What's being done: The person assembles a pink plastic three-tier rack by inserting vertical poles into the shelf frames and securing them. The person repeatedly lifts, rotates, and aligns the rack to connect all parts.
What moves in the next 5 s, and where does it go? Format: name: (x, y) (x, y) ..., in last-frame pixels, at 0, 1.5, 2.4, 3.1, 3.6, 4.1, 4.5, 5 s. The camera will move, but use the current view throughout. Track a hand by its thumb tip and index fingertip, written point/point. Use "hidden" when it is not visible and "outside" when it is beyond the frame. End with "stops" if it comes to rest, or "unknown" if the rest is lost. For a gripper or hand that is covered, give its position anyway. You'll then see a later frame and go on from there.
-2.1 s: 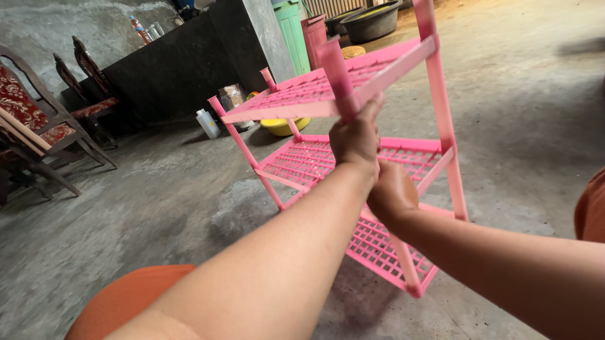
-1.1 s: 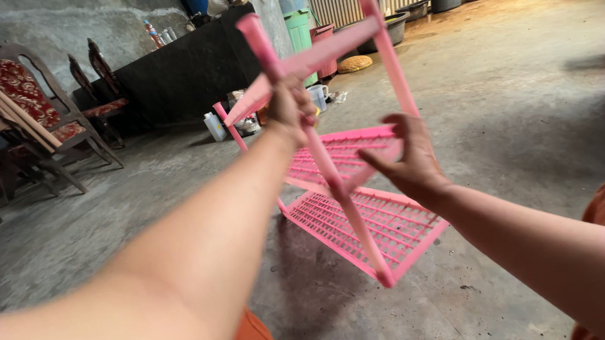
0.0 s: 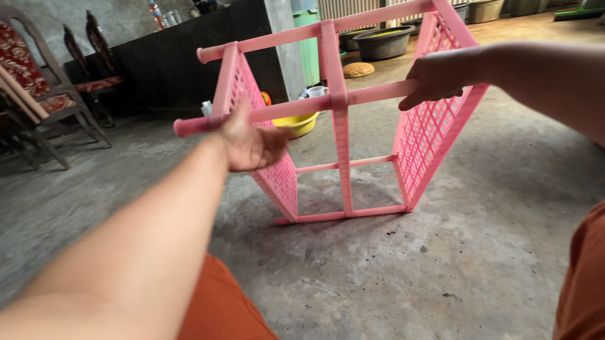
pink plastic three-tier rack: (338, 127) (342, 136) (339, 125) (337, 120) (363, 118) (373, 138) (354, 169) (348, 179)
left hand: (255, 92)/(286, 126) (368, 113)/(325, 122) (364, 135)/(322, 143) (356, 133)/(320, 141) (293, 15)/(280, 47) (233, 130)/(246, 158) (225, 196)/(222, 199) (211, 164)/(203, 157)
right hand: (405, 109)/(430, 103) (375, 122)/(392, 115) (374, 131)/(382, 133) (385, 131)/(387, 94) (478, 109)/(542, 58) (481, 63)/(498, 24) (399, 84)/(395, 65) (447, 95)/(494, 36)

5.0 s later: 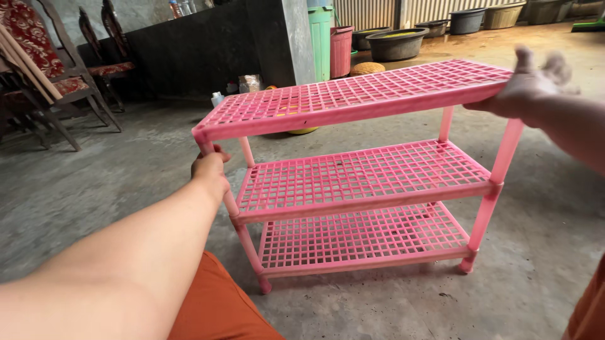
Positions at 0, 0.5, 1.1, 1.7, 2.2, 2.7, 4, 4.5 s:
pink plastic three-tier rack: (359, 178) (380, 157) stops
left hand: (226, 155)/(219, 148) (265, 139)/(259, 135) (255, 92)/(254, 97) (257, 107)/(262, 121) (255, 106)/(259, 119) (285, 103)/(263, 85) (250, 111)/(258, 132) (245, 109)/(254, 130)
right hand: (462, 102)/(513, 47) (516, 92)/(536, 59) (514, 65)/(522, 64) (527, 67)/(518, 79) (524, 63)/(526, 72) (447, 85)/(449, 78) (532, 67)/(517, 81) (533, 65)/(521, 78)

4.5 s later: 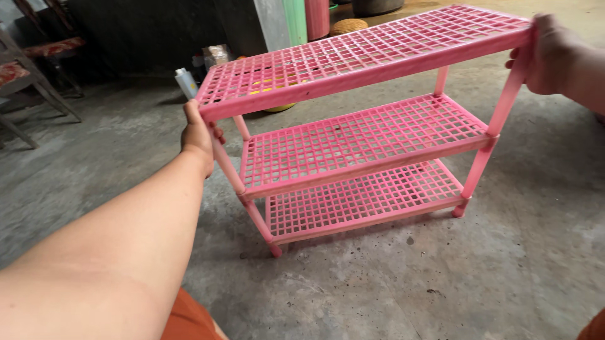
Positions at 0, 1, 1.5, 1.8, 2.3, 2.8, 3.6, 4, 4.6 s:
pink plastic three-tier rack: (364, 142) (356, 150) (354, 143) (370, 141) (372, 142) (376, 141) (364, 135) (366, 135) (368, 136)
left hand: (195, 99)/(212, 123) (207, 102)/(230, 121) (232, 96)/(243, 114) (303, 87)/(324, 101) (334, 96)/(348, 114) (327, 108)/(338, 113) (349, 149)/(345, 146) (349, 146)/(347, 147) (352, 143)/(349, 144)
right hand: (536, 21)/(520, 38) (331, 77)/(328, 86) (346, 64)/(341, 72) (354, 58)/(353, 69) (353, 75)/(359, 89) (350, 77)/(344, 96) (347, 75)/(347, 104) stops

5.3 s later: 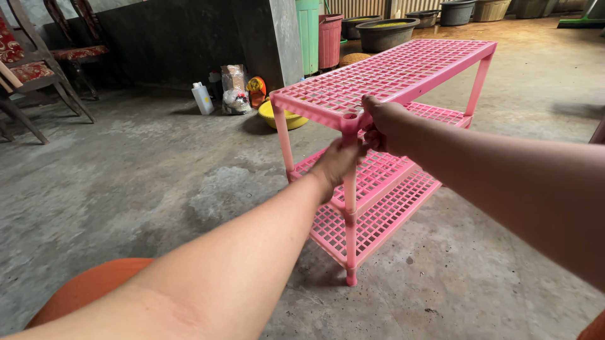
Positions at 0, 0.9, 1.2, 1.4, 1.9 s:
pink plastic three-tier rack: (380, 158) (361, 163) (348, 160) stops
left hand: (368, 143)/(363, 145) (265, 112)/(270, 134) (242, 119)/(240, 143) (237, 123)/(238, 137) (229, 115)/(232, 123)
right hand: (365, 96)/(363, 123) (384, 87)/(381, 104) (443, 99)/(454, 93) (486, 79)/(501, 83) (472, 88)/(476, 76)

